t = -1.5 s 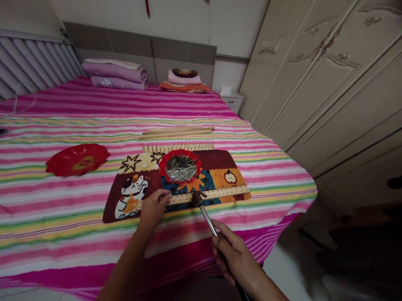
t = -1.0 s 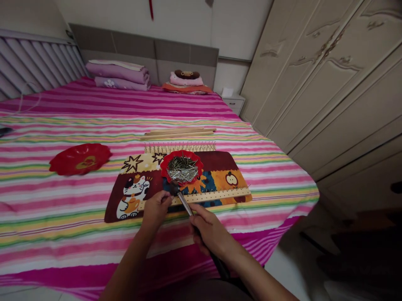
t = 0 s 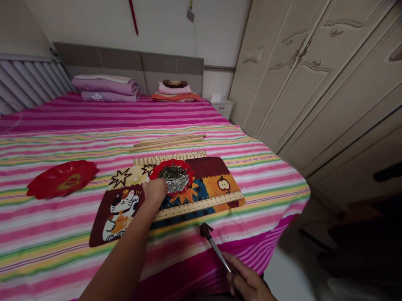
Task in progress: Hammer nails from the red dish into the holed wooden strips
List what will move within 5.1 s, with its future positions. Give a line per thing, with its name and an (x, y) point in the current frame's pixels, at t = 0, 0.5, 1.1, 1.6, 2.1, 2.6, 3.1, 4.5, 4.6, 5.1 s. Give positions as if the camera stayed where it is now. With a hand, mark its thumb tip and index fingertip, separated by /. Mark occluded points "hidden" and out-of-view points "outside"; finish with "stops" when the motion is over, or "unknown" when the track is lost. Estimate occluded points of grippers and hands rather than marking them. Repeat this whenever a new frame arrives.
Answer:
claw hammer: (220, 256) (216, 259) (215, 263) (205, 256) (176, 229) (199, 233) (221, 230) (212, 245) (211, 245) (175, 233)
metal nail: hidden (159, 192) (156, 210) (157, 211) (159, 213) hidden hidden hidden hidden hidden
left hand: (165, 184)/(165, 188) (157, 194)/(158, 191) (156, 209)/(156, 208) (156, 210)/(157, 208) (157, 213)/(158, 215) (152, 211)/(156, 207) (163, 185)/(166, 187) (150, 210)/(151, 209) (151, 210)/(152, 209) (151, 213)/(153, 214)
right hand: (226, 271)/(214, 254) (221, 274)/(212, 255) (220, 277)/(211, 257) (208, 270)/(202, 249) (176, 232)/(167, 217) (202, 242)/(197, 225) (224, 240)/(219, 226) (213, 256)/(211, 234) (212, 255)/(210, 234) (177, 237)/(169, 222)

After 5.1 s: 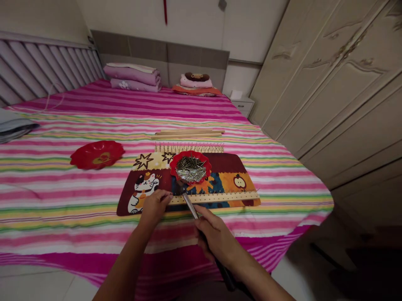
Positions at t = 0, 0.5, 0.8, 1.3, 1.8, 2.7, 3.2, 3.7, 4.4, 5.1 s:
claw hammer: (195, 216) (202, 225) (224, 239) (227, 240) (224, 242) (222, 243) (192, 217) (187, 213) (233, 253) (226, 255)
left hand: (171, 195)/(172, 197) (171, 197)/(172, 194) (178, 179)/(179, 178) (185, 173)/(186, 175) (165, 192)/(164, 188) (169, 194)/(167, 195) (165, 195)/(165, 199) (166, 196)/(166, 200) (192, 176)/(193, 177) (159, 178)/(157, 181)
right hand: (197, 219)/(189, 205) (206, 234)/(195, 219) (227, 251)/(219, 234) (232, 250)/(223, 235) (228, 252)/(220, 237) (225, 254)/(217, 237) (193, 223)/(183, 210) (190, 222)/(179, 207) (239, 266)/(228, 248) (232, 272)/(221, 250)

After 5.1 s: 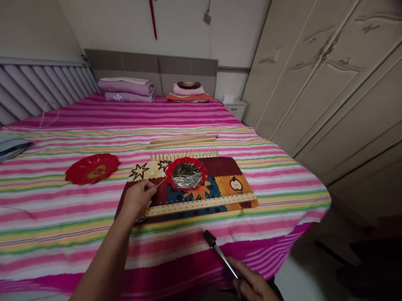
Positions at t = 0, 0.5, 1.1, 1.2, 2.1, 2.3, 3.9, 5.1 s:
claw hammer: (226, 262) (225, 265) (225, 265) (222, 264) (206, 243) (184, 227) hidden hidden
metal nail: (160, 183) (142, 198) (150, 198) (151, 203) (157, 207) (157, 208) hidden hidden
left hand: (154, 188)/(153, 191) (140, 202)/(140, 204) (150, 199)/(148, 198) (153, 202)/(150, 202) (155, 207)/(156, 207) (155, 207)/(156, 208) (187, 179)/(187, 182) (151, 206)/(151, 206)
right hand: (233, 279)/(221, 257) (230, 282)/(220, 259) (229, 280)/(219, 258) (227, 281)/(217, 258) (210, 253)/(203, 234) (186, 233)/(177, 218) unknown

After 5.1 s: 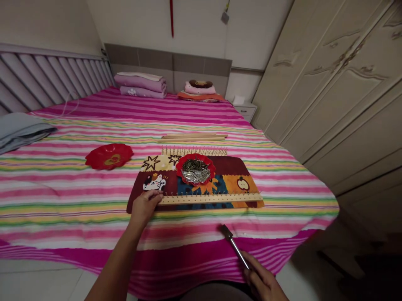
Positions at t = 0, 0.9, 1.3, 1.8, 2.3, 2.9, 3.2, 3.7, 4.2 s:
claw hammer: hidden (181, 210) (191, 222) (242, 252) (243, 252) (242, 253) (242, 252) (242, 252) (225, 233)
metal nail: hidden hidden hidden hidden hidden (165, 165) (152, 192) (158, 195) (159, 196)
left hand: (162, 195)/(162, 195) (163, 197)/(164, 200) (163, 198)/(164, 197) (184, 179)/(186, 179) (196, 176)/(197, 179) (168, 171)/(164, 166) (152, 192)/(147, 191) (160, 195)/(155, 195) (159, 197)/(158, 197)

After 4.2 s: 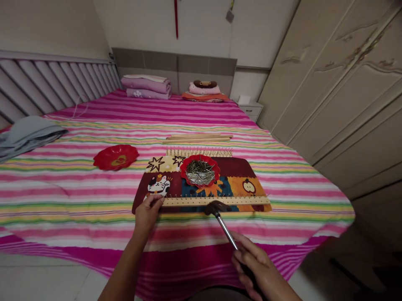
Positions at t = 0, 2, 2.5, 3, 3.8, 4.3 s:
claw hammer: (230, 237) (229, 267) (243, 260) (267, 250) (265, 247) (264, 246)
holed wooden strip: (214, 201) hidden (181, 196) (183, 195) (178, 197) (178, 197)
right hand: (235, 249)/(227, 231) (237, 288)/(221, 266) (247, 278)/(237, 253) (269, 254)/(262, 241) unknown

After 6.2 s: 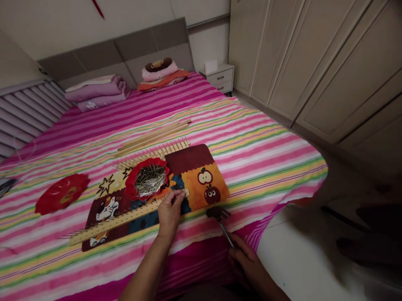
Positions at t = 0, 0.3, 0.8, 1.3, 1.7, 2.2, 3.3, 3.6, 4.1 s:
claw hammer: (229, 238) (228, 239) (225, 236) (214, 223) (197, 218) (209, 221) (224, 226) (227, 230) (229, 233)
metal nail: (177, 199) (184, 193) (185, 194) (185, 193) (186, 193) hidden hidden hidden hidden
metal nail: hidden hidden hidden hidden hidden hidden (151, 181) (158, 192) (174, 200)
right hand: (229, 247)/(223, 233) (229, 247)/(224, 234) (226, 244)/(221, 229) (210, 231)/(209, 214) (194, 225)/(191, 211) (205, 231)/(211, 214) (221, 235)/(222, 220) (225, 240)/(223, 223) (227, 244)/(225, 226)

